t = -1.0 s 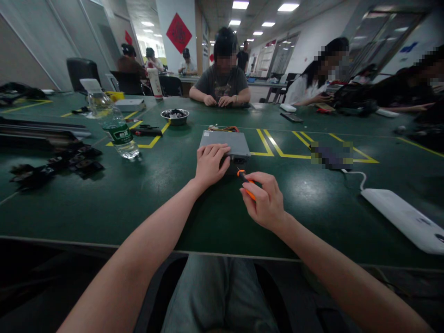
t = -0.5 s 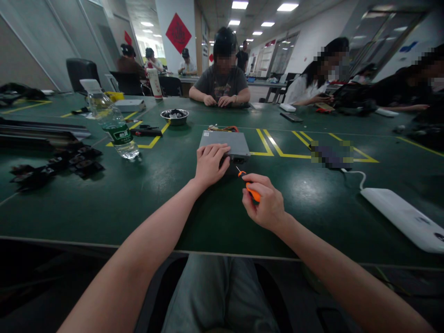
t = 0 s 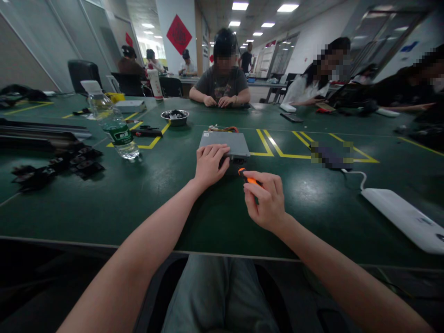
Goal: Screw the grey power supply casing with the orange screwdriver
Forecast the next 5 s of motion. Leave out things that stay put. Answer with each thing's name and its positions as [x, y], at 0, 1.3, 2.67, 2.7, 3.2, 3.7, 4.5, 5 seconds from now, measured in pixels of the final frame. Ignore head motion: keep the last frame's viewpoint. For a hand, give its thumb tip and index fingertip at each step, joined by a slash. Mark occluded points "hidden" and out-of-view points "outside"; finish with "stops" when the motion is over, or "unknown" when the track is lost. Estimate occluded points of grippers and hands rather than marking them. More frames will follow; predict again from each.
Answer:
orange and black screwdriver: [248, 179] [245, 181] [244, 183] [244, 183] [262, 181] [264, 180] [257, 180] [258, 181]
right hand: [246, 189]/[242, 187] [243, 193]/[236, 190] [242, 195]/[234, 195] [242, 195]/[234, 196] [259, 193]/[254, 193] [261, 191]/[256, 190] [254, 192]/[250, 188] [254, 192]/[248, 188]

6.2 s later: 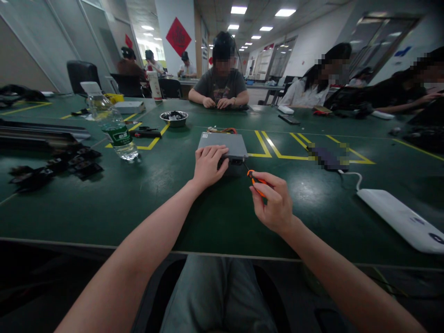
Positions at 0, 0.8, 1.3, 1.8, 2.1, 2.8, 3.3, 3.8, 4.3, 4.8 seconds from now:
orange and black screwdriver: [255, 181] [254, 180] [257, 178] [258, 182] [258, 183] [257, 182] [256, 178] [256, 179] [247, 184] [244, 180]
right hand: [253, 190]/[251, 186] [253, 190]/[251, 185] [255, 188]/[255, 184] [251, 188]/[253, 187] [253, 188]/[254, 185] [254, 186]/[254, 184] [254, 188]/[251, 187] [255, 189]/[252, 186] [247, 194]/[244, 196] [244, 192]/[239, 192]

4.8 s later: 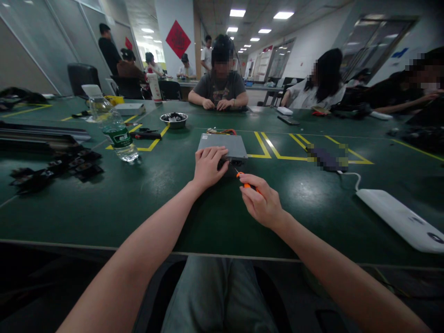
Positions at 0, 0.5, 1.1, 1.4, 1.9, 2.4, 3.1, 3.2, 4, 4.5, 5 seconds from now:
right hand: [244, 192]/[239, 192] [237, 198]/[231, 197] [234, 200]/[231, 199] [237, 198]/[232, 197] [236, 197]/[232, 195] [238, 196]/[232, 196] [236, 198]/[233, 194] [236, 199]/[231, 196] [241, 197]/[234, 196] [238, 197]/[238, 195] [241, 194]/[237, 192]

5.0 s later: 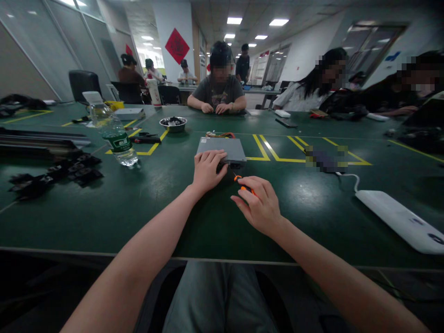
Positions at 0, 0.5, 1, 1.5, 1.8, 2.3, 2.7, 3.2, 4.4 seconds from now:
orange and black screwdriver: [243, 185] [243, 185] [243, 186] [241, 188] [243, 189] [246, 188] [243, 188] [242, 190] [253, 187]
right hand: [240, 197]/[235, 195] [243, 198]/[237, 196] [240, 199]/[235, 198] [241, 201]/[235, 198] [242, 199]/[236, 195] [246, 195]/[246, 192] [243, 196]/[242, 196] [241, 199]/[239, 198] [249, 196]/[247, 197]

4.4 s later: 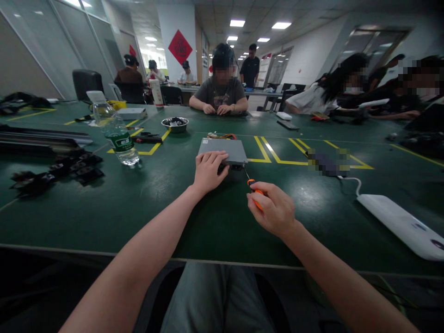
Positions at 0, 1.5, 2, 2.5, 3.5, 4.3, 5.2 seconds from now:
orange and black screwdriver: [255, 189] [257, 185] [256, 188] [257, 189] [259, 178] [259, 185] [257, 187]
right hand: [250, 198]/[249, 198] [254, 196]/[250, 193] [250, 197]/[250, 197] [250, 195]/[254, 194] [254, 184]/[254, 181] [257, 191]/[256, 188] [254, 195]/[250, 195]

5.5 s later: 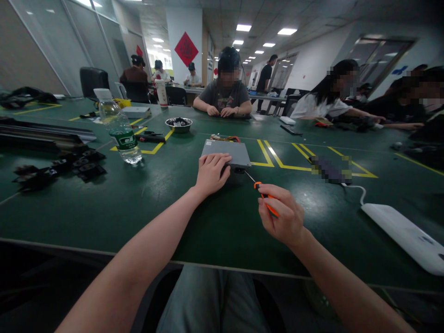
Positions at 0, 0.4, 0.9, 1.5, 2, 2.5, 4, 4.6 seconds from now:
orange and black screwdriver: [263, 193] [249, 191] [245, 191] [242, 195] [244, 192] [242, 193] [246, 196] [248, 191]
right hand: [259, 203]/[258, 204] [247, 202]/[243, 204] [240, 205]/[239, 205] [239, 210]/[233, 208] [239, 207]/[236, 205] [240, 208]/[236, 206] [241, 206]/[245, 204] [247, 202]/[241, 201]

